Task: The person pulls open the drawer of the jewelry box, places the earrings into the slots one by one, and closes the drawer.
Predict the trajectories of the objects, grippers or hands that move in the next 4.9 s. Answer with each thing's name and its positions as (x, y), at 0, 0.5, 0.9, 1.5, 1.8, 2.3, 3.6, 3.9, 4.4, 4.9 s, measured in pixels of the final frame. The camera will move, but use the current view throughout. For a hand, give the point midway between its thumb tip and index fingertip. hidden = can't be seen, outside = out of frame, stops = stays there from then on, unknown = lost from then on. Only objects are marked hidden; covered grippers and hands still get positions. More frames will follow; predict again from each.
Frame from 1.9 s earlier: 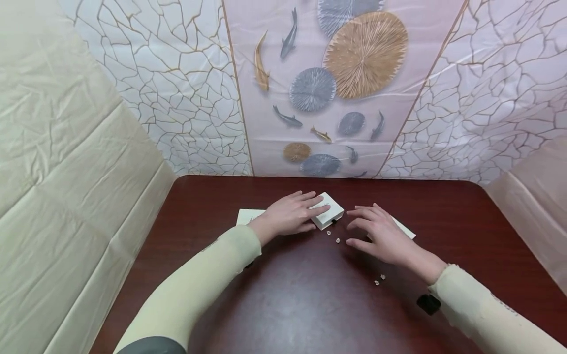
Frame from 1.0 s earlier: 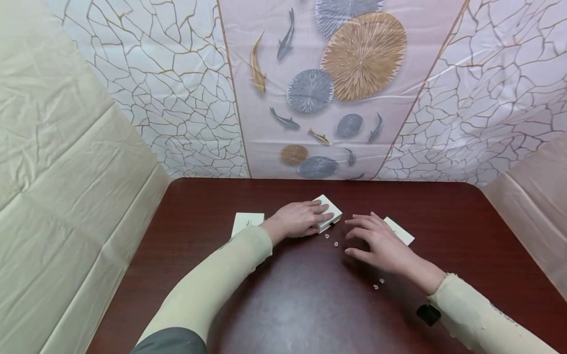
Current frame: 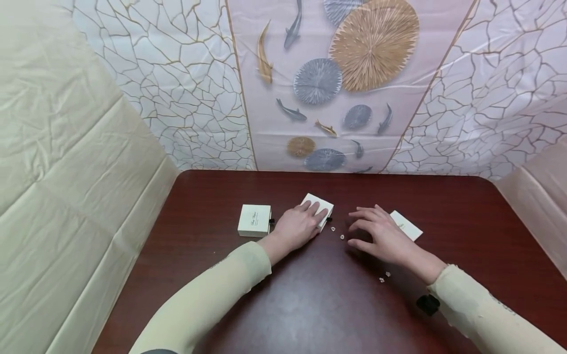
white jewelry box with sliding drawer: (316, 211) (309, 216) (307, 219) stops
left hand: (328, 219) (323, 223) (323, 221) (325, 226) (323, 231) stops

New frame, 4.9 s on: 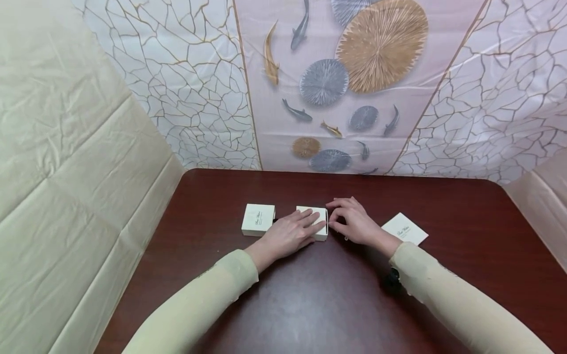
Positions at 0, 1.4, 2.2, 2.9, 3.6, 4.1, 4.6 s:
small silver stud earring: hidden hidden hidden hidden hidden (351, 225) (338, 220)
right hand: (336, 225) (353, 226) (352, 224) (352, 228) (355, 227) (357, 223) (345, 217)

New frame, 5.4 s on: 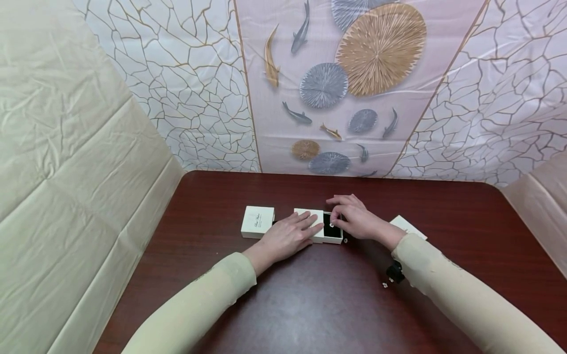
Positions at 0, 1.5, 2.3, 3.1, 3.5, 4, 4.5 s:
small silver stud earring: (346, 241) (346, 241) (346, 241) (349, 237) (351, 230) (337, 225) (332, 230)
right hand: (338, 223) (357, 223) (352, 238) (355, 237) (355, 230) (343, 224) (337, 229)

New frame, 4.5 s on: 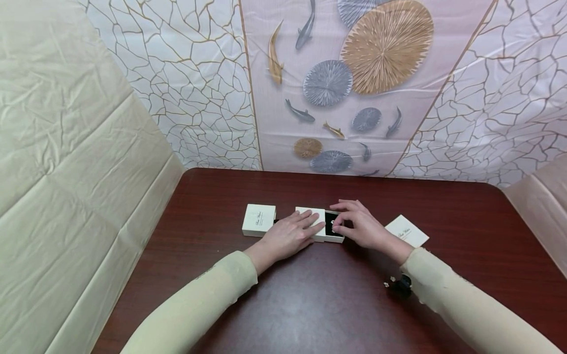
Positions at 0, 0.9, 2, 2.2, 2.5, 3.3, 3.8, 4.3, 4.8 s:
right hand: (339, 228) (339, 228) (351, 218) (353, 219) (353, 224) (347, 226) (341, 226) (337, 225) (334, 225)

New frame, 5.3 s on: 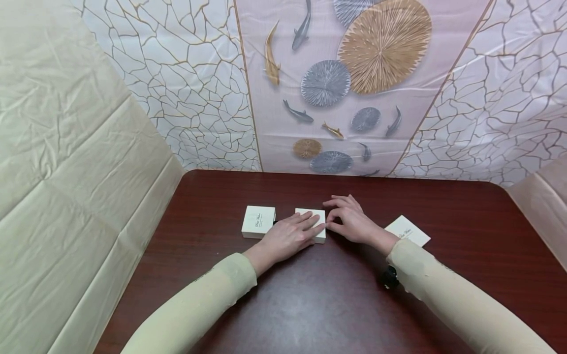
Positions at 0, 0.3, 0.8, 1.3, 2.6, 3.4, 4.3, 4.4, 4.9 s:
white jewelry box with sliding drawer: (408, 234) (408, 234) (408, 234) (408, 234) (404, 238) (384, 231) (368, 231) stops
right hand: (333, 226) (334, 226) (351, 224) (385, 220) (400, 239) (384, 235) (372, 237) stops

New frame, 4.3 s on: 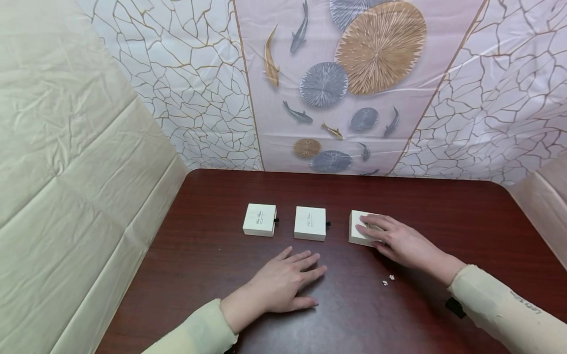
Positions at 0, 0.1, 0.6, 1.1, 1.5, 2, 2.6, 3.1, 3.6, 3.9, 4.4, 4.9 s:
left hand: (327, 283) (328, 283) (333, 279) (338, 274) (343, 271) (357, 264) (373, 249) (381, 239) stops
right hand: (370, 235) (370, 235) (369, 234) (369, 234) (369, 235) (382, 228) (396, 229) stops

